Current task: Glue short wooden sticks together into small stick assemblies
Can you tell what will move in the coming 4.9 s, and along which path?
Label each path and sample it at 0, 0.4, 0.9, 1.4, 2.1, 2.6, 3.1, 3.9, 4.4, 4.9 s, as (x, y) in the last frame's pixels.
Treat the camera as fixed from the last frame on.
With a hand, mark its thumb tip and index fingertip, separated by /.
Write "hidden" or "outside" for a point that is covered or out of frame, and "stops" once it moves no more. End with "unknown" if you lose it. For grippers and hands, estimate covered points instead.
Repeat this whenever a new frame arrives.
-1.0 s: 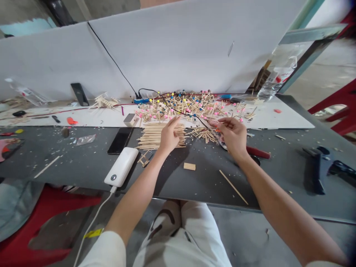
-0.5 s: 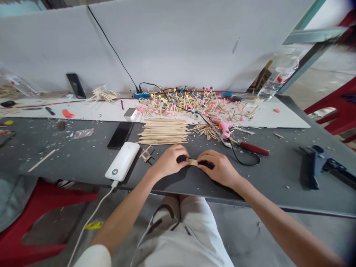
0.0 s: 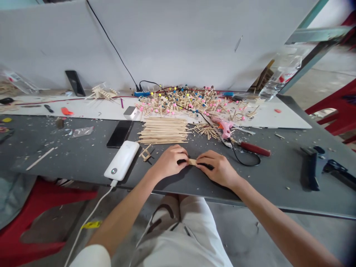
left hand: (188, 162)/(189, 164) (189, 162)/(190, 164) (188, 161)/(189, 164) (187, 161)/(189, 156) (188, 161)/(191, 155) (189, 162)/(191, 155) (189, 162)/(191, 155) (191, 162)/(191, 161) (186, 154)/(188, 155) (192, 143)/(193, 143)
right hand: (199, 164)/(195, 165) (198, 164)/(194, 165) (198, 163)/(194, 166) (198, 163)/(196, 163) (197, 164)/(199, 160) (197, 164)/(199, 159) (197, 164)/(200, 159) (200, 159)/(200, 156) (250, 149)/(247, 144) (254, 141)/(247, 143)

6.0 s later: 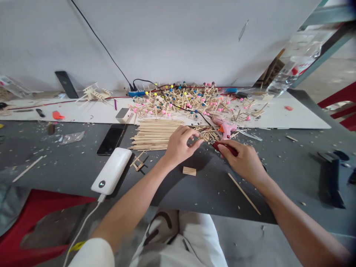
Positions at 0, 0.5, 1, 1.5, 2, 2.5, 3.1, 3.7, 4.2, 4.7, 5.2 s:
short wooden stick: (201, 137) (201, 142) (197, 139) (185, 131) (186, 128) (196, 140) (202, 135) (205, 145) (205, 146) (205, 145) hidden
left hand: (204, 140)/(198, 140) (201, 143)/(196, 148) (195, 141)/(192, 149) (186, 133)/(182, 141) (189, 128)/(185, 134) (199, 141)/(197, 142) (202, 137)/(202, 132) (205, 142)/(204, 144) (203, 143)/(203, 146) (208, 144)/(204, 145) (205, 144)/(202, 148)
right hand: (220, 146)/(216, 144) (214, 149)/(212, 146) (218, 147)/(216, 145) (222, 146)/(220, 145) (224, 151)/(220, 142) (224, 150)/(221, 142) (219, 150)/(217, 141) stops

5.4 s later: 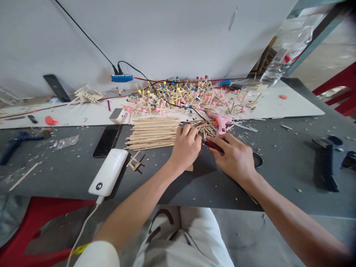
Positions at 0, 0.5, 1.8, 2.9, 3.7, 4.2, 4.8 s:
red-handled utility knife: (212, 145) (223, 140) (221, 142) (217, 145) stops
short wooden stick: hidden hidden (187, 128) (195, 135) (195, 132) (195, 135) (194, 136)
left hand: (200, 138)/(197, 142) (178, 129)/(181, 132) (188, 128)/(185, 134) (194, 134)/(195, 137) (198, 133)/(195, 134) (196, 135)/(197, 137) (192, 135)/(197, 139)
right hand: (213, 146)/(209, 138) (221, 142)/(219, 133) (218, 143)/(214, 134) (215, 146)/(211, 137) stops

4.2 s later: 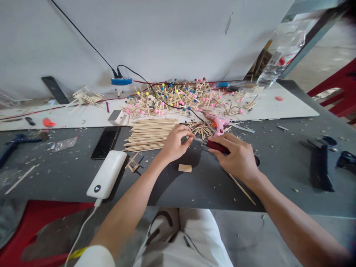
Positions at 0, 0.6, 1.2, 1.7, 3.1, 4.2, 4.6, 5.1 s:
short wooden stick: (193, 136) (192, 137) (186, 131) (191, 137) (197, 145) (191, 141) (179, 128) (195, 139)
left hand: (194, 137)/(195, 139) (191, 137)/(195, 140) (189, 131)/(188, 132) (193, 136)/(192, 141) (196, 145)/(199, 147) (190, 141)/(193, 142) (181, 129)/(180, 137) (201, 144)/(193, 138)
right hand: (213, 147)/(209, 139) (212, 148)/(208, 139) (213, 147)/(208, 138) (212, 149)/(206, 140) (210, 152)/(204, 144) (212, 150)/(206, 142) (212, 146)/(209, 144) (211, 144)/(213, 161)

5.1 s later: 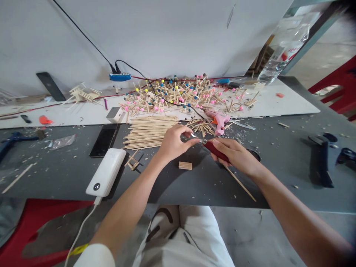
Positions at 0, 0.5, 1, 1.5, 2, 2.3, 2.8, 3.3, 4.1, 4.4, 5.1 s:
short wooden stick: (195, 136) (195, 136) (195, 134) (186, 127) (196, 135) (196, 134) (198, 136) (196, 134) (195, 131) (195, 132) (186, 128)
left hand: (201, 141)/(194, 135) (197, 138)/(193, 138) (198, 136)/(194, 137) (188, 126)/(186, 136) (200, 136)/(194, 139) (200, 135)/(194, 139) (203, 136)/(194, 140) (200, 135)/(193, 142) (196, 132)/(193, 141) (198, 133)/(192, 142) (185, 128)/(186, 133)
right hand: (212, 141)/(214, 158) (212, 141)/(215, 157) (213, 141)/(215, 156) (214, 138)/(213, 151) (212, 140)/(216, 156) stops

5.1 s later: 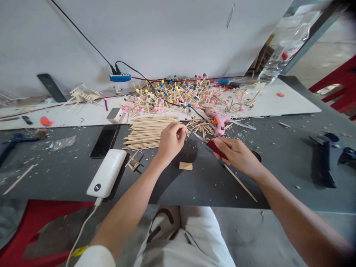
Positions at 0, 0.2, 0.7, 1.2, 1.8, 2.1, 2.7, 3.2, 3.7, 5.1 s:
short wooden stick: (186, 128) (186, 127) (195, 131) (190, 127) (198, 133) (195, 132) (198, 134) (196, 132) (198, 133) (188, 127)
left hand: (186, 128)/(187, 133) (187, 127)/(184, 139) (199, 133)/(195, 139) (194, 129)/(193, 139) (202, 134)/(196, 143) (200, 134)/(197, 142) (202, 135)/(196, 144) (200, 133)/(196, 142) (202, 134)/(195, 144) (191, 130)/(190, 138)

